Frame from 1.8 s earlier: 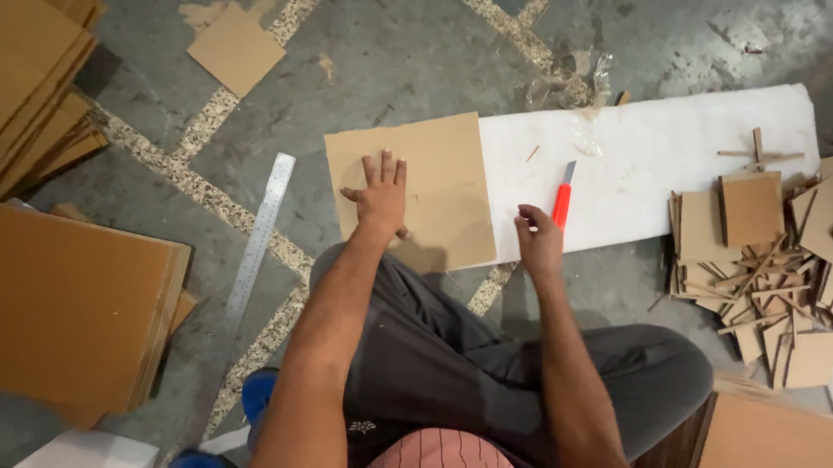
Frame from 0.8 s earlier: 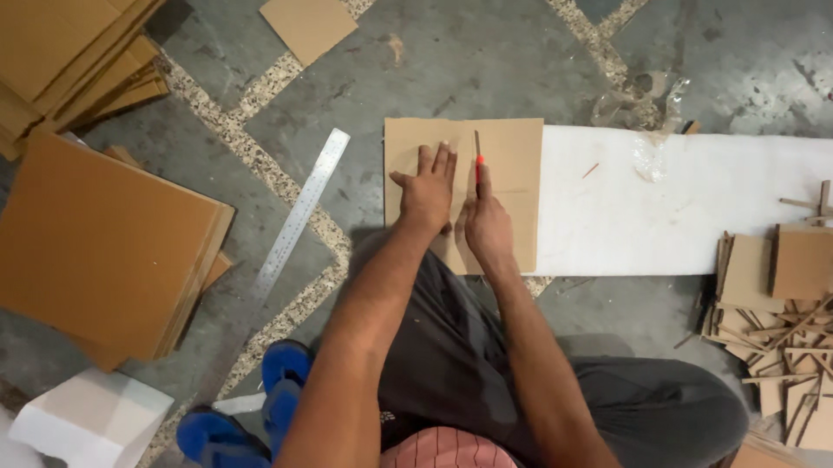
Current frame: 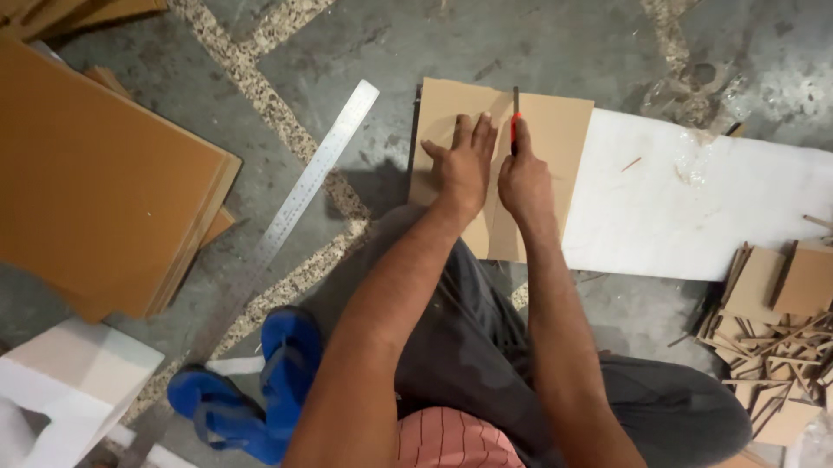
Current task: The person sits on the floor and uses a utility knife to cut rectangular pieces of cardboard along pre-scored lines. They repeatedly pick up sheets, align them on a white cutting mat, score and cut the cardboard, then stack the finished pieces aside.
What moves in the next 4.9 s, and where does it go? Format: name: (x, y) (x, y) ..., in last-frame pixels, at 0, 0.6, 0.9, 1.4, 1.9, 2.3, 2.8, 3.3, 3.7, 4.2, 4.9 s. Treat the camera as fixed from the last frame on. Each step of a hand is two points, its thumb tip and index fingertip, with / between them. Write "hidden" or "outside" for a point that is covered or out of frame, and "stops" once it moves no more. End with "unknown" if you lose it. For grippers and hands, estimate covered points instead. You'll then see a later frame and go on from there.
orange utility knife: (514, 133) (508, 183) (506, 209) (526, 227) (518, 141) (515, 138) (515, 164) (508, 211) (516, 229) (527, 149) (519, 132)
left hand: (475, 166)/(492, 123) (478, 162)/(493, 121) (478, 163)/(494, 121) (476, 195)/(496, 133) (480, 173)/(493, 131) (480, 171)/(493, 130) (481, 167)/(496, 122) (482, 161)/(495, 122) (483, 177)/(498, 132) stops
right hand: (513, 158)/(523, 118) (511, 208)/(514, 166) (512, 232)/(511, 191) (529, 246)/(534, 206) (514, 169)/(527, 130) (519, 157)/(522, 120) (522, 180)/(517, 139) (518, 235)/(511, 196) (527, 247)/(518, 211) (523, 173)/(539, 134) (523, 154)/(527, 117)

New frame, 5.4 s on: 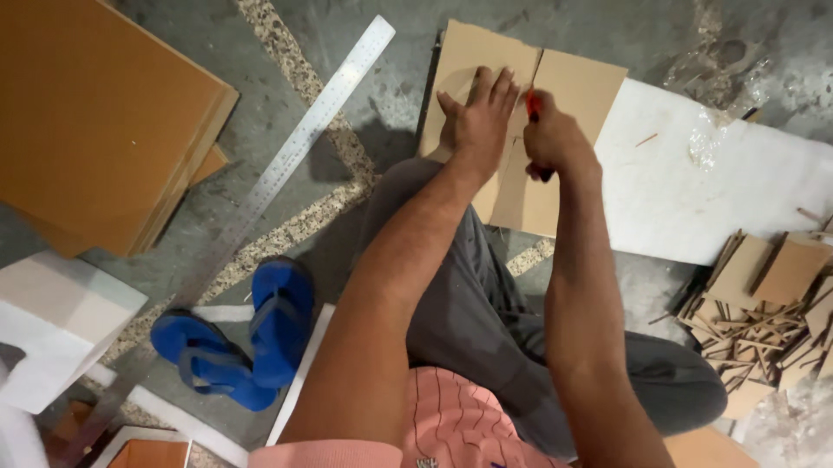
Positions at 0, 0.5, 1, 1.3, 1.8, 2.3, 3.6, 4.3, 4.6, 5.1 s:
orange utility knife: (534, 114) (523, 157) (523, 152) (522, 188) (580, 166) (619, 156) (543, 204) (561, 215) (563, 221) (565, 200)
scored tan cardboard sheet: (518, 133) (515, 124) (513, 126) (508, 142) (503, 144) (541, 132) (574, 120) (557, 97) (559, 124) (555, 134)
left hand: (494, 124)/(515, 80) (492, 111)/(512, 67) (498, 116)/(512, 71) (486, 140)/(509, 85) (475, 188)/(509, 91) (483, 168)/(528, 71) (518, 166)/(540, 123) (524, 121)/(534, 91) (531, 138)/(539, 110) (527, 163)/(545, 132)
right hand: (542, 130)/(532, 97) (528, 165)/(521, 134) (533, 169)/(521, 141) (537, 209)/(526, 177) (567, 182)/(578, 173) (584, 151)/(589, 158) (517, 173)/(513, 166) (551, 195)/(546, 181) (541, 224)/(545, 216) (549, 225)/(575, 190)

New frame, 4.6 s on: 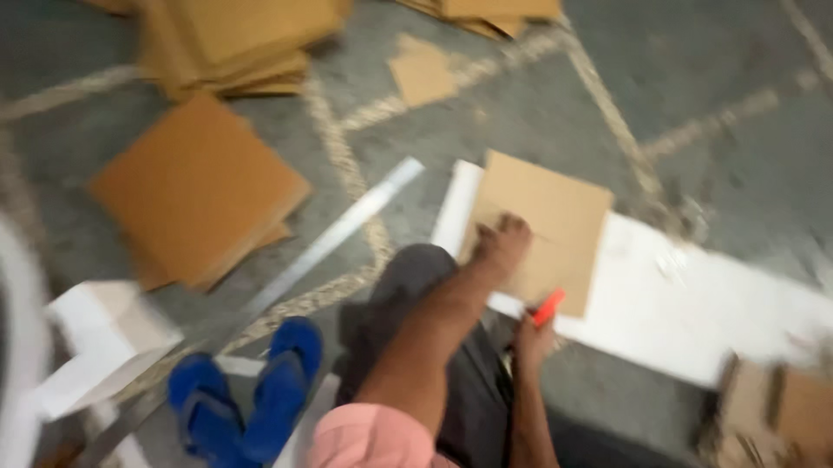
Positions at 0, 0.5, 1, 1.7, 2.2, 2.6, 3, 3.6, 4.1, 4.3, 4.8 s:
orange utility knife: (545, 311) (540, 284) (537, 278) (538, 295) (551, 289) (540, 271) (537, 280) (534, 303) (529, 328) (528, 343) (542, 279)
left hand: (516, 245)/(522, 227) (512, 260)/(525, 239) (517, 260)/(525, 239) (521, 259)/(532, 235) (510, 256)/(528, 235) (517, 256)/(528, 235) (513, 257)/(531, 232) (511, 261)/(532, 232) (501, 264)/(532, 233) (507, 259)/(531, 234) (513, 260)/(529, 238)
right hand: (526, 311)/(530, 307) (529, 304)/(548, 276) (528, 300)/(543, 271) (535, 323)/(546, 289) (541, 317)/(558, 284) (535, 297)/(548, 266) (533, 306)/(546, 273) (531, 333)/(542, 298) (525, 357)/(538, 322) (521, 371)/(532, 337) (535, 301)/(551, 276)

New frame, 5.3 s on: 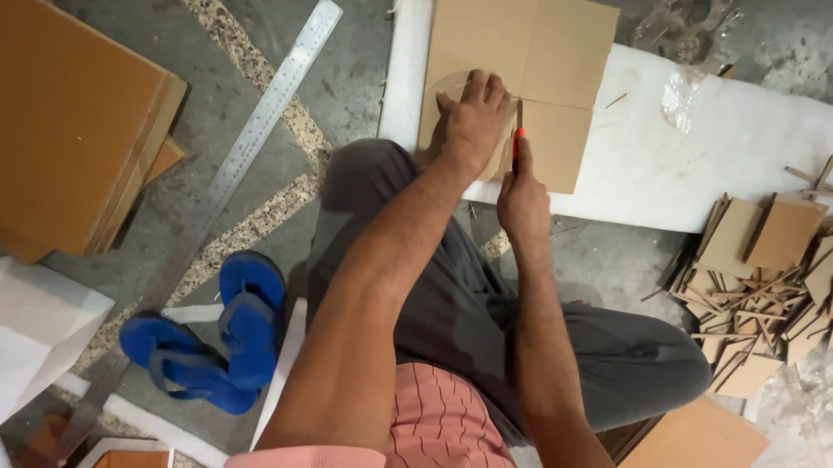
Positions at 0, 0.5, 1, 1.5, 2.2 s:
orange utility knife: (518, 144) (518, 148) (509, 199) (504, 230) (515, 148)
left hand: (488, 122)/(503, 87) (487, 118)/(503, 83) (467, 122)/(504, 80) (477, 120)/(502, 81) (488, 123)/(503, 88)
right hand: (512, 172)/(526, 133) (521, 175)/(525, 136) (508, 227)/(516, 186) (504, 259)/(514, 218) (508, 174)/(524, 140)

